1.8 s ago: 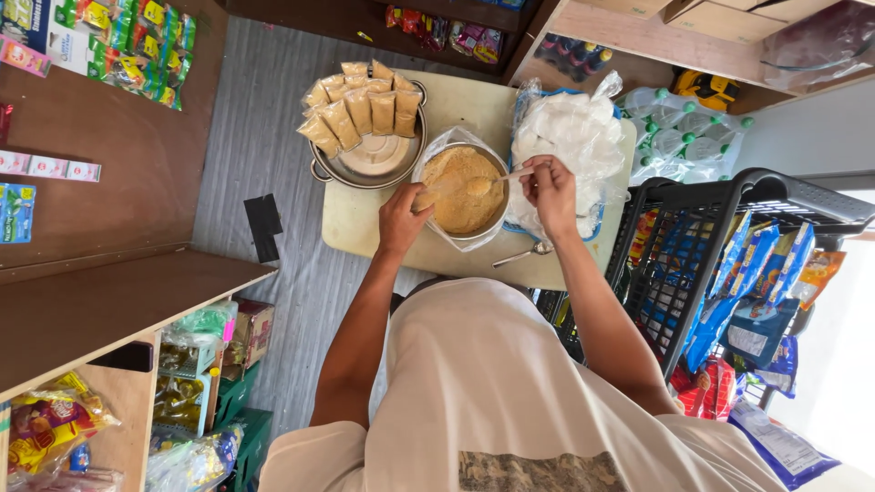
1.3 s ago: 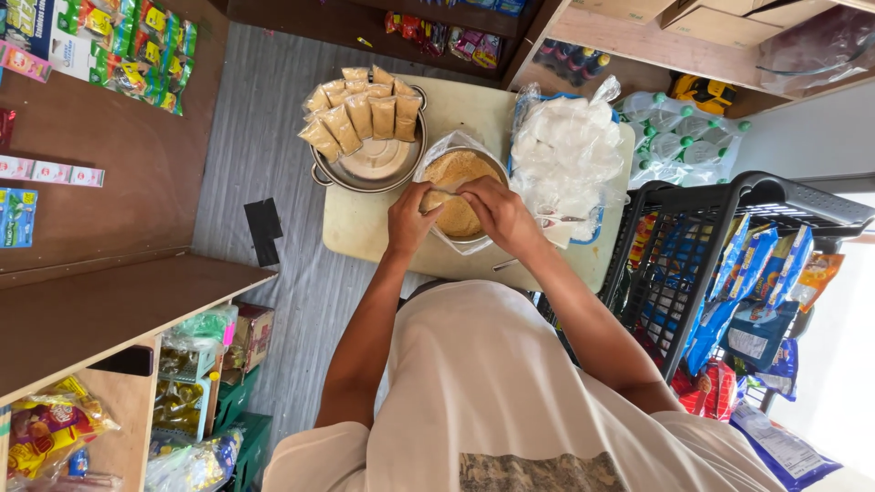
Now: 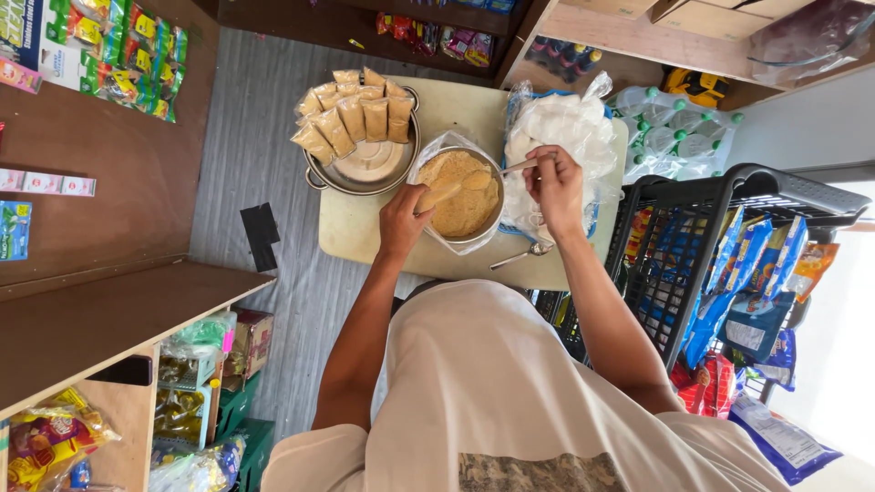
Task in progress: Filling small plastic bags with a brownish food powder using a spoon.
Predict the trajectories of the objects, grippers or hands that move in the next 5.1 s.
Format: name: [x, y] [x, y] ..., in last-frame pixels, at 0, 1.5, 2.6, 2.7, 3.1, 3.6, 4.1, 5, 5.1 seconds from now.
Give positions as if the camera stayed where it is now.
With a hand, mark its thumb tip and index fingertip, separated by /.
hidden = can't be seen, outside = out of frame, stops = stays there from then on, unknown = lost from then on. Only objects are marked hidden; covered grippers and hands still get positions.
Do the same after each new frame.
metal scooping spoon: [503, 172] [472, 182] [488, 157] [477, 176] [472, 199] [496, 167] [488, 157] [494, 188] [504, 179]
right hand: [542, 155]/[529, 159] [494, 169]/[485, 175] [518, 143]/[508, 147] [493, 164]/[489, 168] [491, 181]/[484, 188] [533, 149]/[518, 155] [522, 147]/[512, 149] [531, 170]/[519, 175] [544, 161]/[531, 167]

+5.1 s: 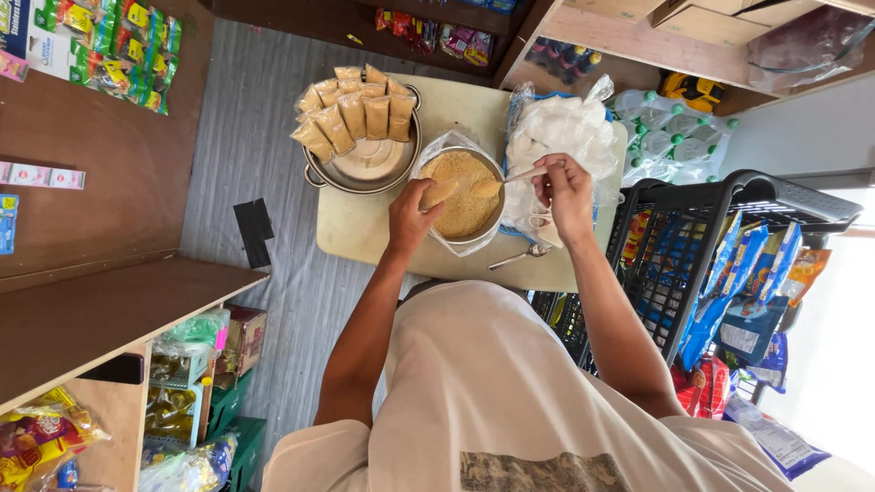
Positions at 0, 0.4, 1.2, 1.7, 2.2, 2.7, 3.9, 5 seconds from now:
metal scooping spoon: [509, 179] [473, 182] [474, 208] [511, 179] [459, 193] [487, 199] hidden hidden
small clear bag of brown powder: [439, 191] [441, 194] [435, 195] [440, 193] [441, 199] [442, 195] [488, 192] [478, 201]
left hand: [442, 204]/[433, 183] [445, 206]/[434, 183] [440, 202]/[430, 184] [444, 203]/[434, 185] [451, 206]/[440, 182] [448, 199]/[445, 176] [510, 215]/[502, 170] [476, 229]/[464, 206]
right hand: [549, 162]/[536, 168] [499, 171]/[490, 172] [479, 200]/[476, 199] [554, 163]/[540, 167] [480, 195]/[475, 188] [505, 191]/[502, 185] [517, 184]/[515, 180] [523, 193]/[532, 175]

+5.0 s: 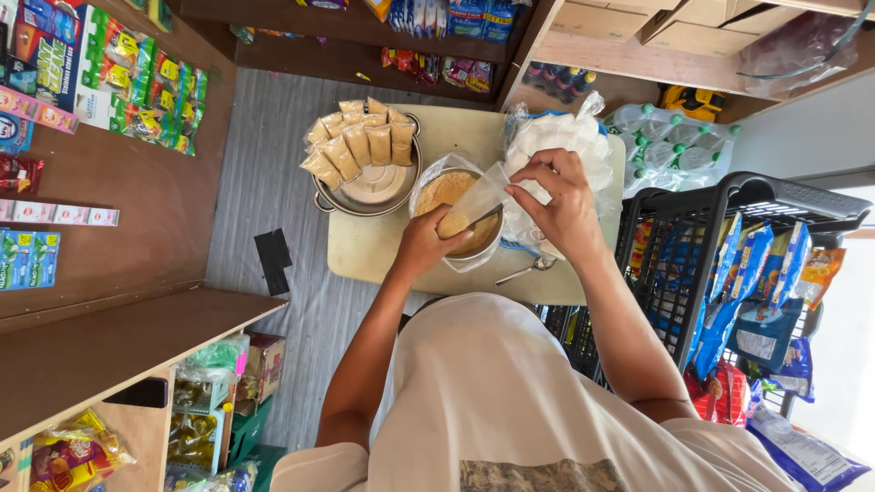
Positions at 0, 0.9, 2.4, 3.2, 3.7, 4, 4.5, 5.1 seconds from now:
metal scooping spoon: hidden [481, 212] [508, 162] [478, 203] hidden hidden hidden hidden
small clear bag of brown powder: [469, 206] [430, 212] [439, 211] [437, 200] [464, 206] [475, 205] stops
left hand: [471, 234]/[459, 213] [432, 231]/[417, 216] [436, 231]/[426, 216] [441, 219]/[439, 206] [473, 215]/[470, 194] [474, 202]/[480, 198] stops
right hand: [508, 194]/[515, 176] [495, 207]/[503, 189] [553, 136]/[537, 144] [491, 202]/[503, 184] [483, 200]/[481, 194] [489, 208]/[491, 186] [497, 205]/[494, 200] [500, 199]/[498, 199]

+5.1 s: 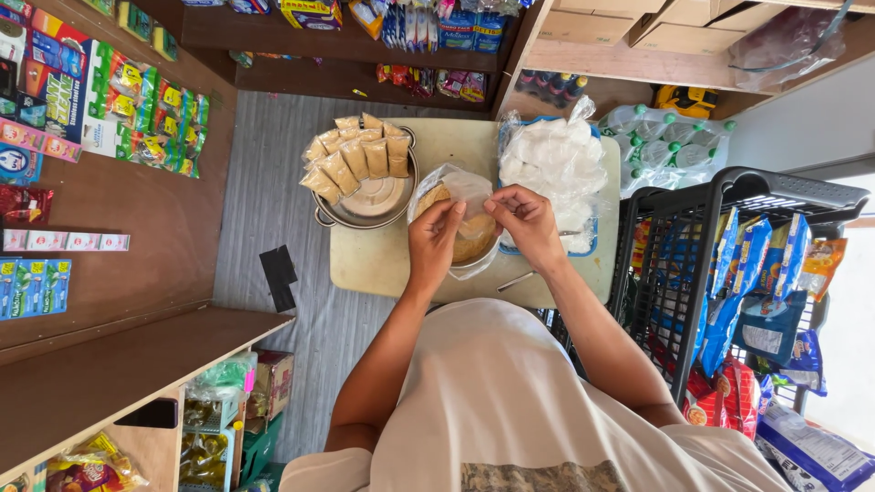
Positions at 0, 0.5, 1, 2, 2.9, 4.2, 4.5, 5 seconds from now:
small clear bag of brown powder: [472, 210] [472, 201] [468, 202] [457, 200] [464, 213] [474, 209] [468, 214] [463, 223]
left hand: [461, 209]/[466, 205] [458, 207]/[454, 201] [473, 222]/[465, 201] [442, 200]/[436, 193] [446, 239]/[441, 196] [458, 237]/[441, 207] [468, 232]/[465, 203] [462, 239]/[460, 214]
right hand: [490, 204]/[488, 204] [494, 204]/[498, 198] [488, 216]/[483, 200] [465, 226]/[466, 207] [472, 216]/[477, 187] [495, 197]/[488, 198] [479, 209]/[480, 194] [478, 216]/[476, 197]

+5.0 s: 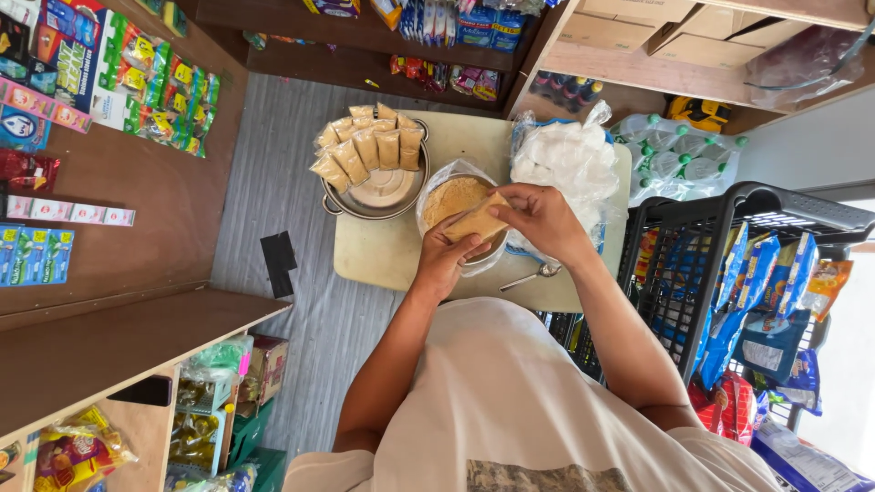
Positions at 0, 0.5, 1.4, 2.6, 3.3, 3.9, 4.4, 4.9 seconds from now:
small clear bag of brown powder: [477, 220] [482, 219] [453, 225] [344, 169] [347, 159] stops
empty small clear plastic bag: hidden hidden hidden hidden hidden hidden [589, 229] [606, 222]
left hand: [475, 236]/[474, 210] [475, 235]/[477, 209] [436, 233]/[443, 212] [337, 166]/[338, 153] [509, 183]/[504, 183] [572, 229]/[580, 226] [571, 233]/[580, 216] [597, 226]/[604, 221]
right hand: [493, 213]/[493, 194] [498, 209]/[491, 204] [462, 220]/[463, 210] [507, 228]/[497, 221] [596, 230]/[593, 220] [587, 241]/[588, 232] [598, 238]/[602, 233] [608, 228]/[615, 219]

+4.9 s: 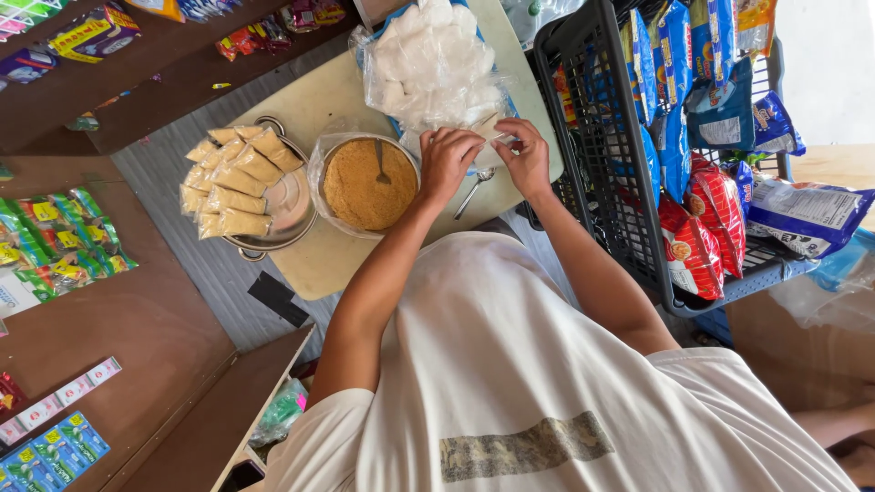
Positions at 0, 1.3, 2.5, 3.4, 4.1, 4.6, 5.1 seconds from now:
empty small clear plastic bag: [485, 139] [369, 203] [344, 241] [356, 219] [396, 182] [432, 180] [392, 188]
left hand: [480, 149]/[482, 141] [333, 236]/[320, 225] [371, 241]/[333, 207] [353, 254]/[341, 252] [399, 218]/[369, 168] [430, 192]/[424, 172] [400, 207]/[385, 189]
right hand: [492, 143]/[492, 130] [432, 153]/[418, 153] [359, 240]/[354, 230] [380, 216]/[369, 187] [430, 167]/[437, 162] [448, 201]/[451, 170] [405, 207]/[406, 190]

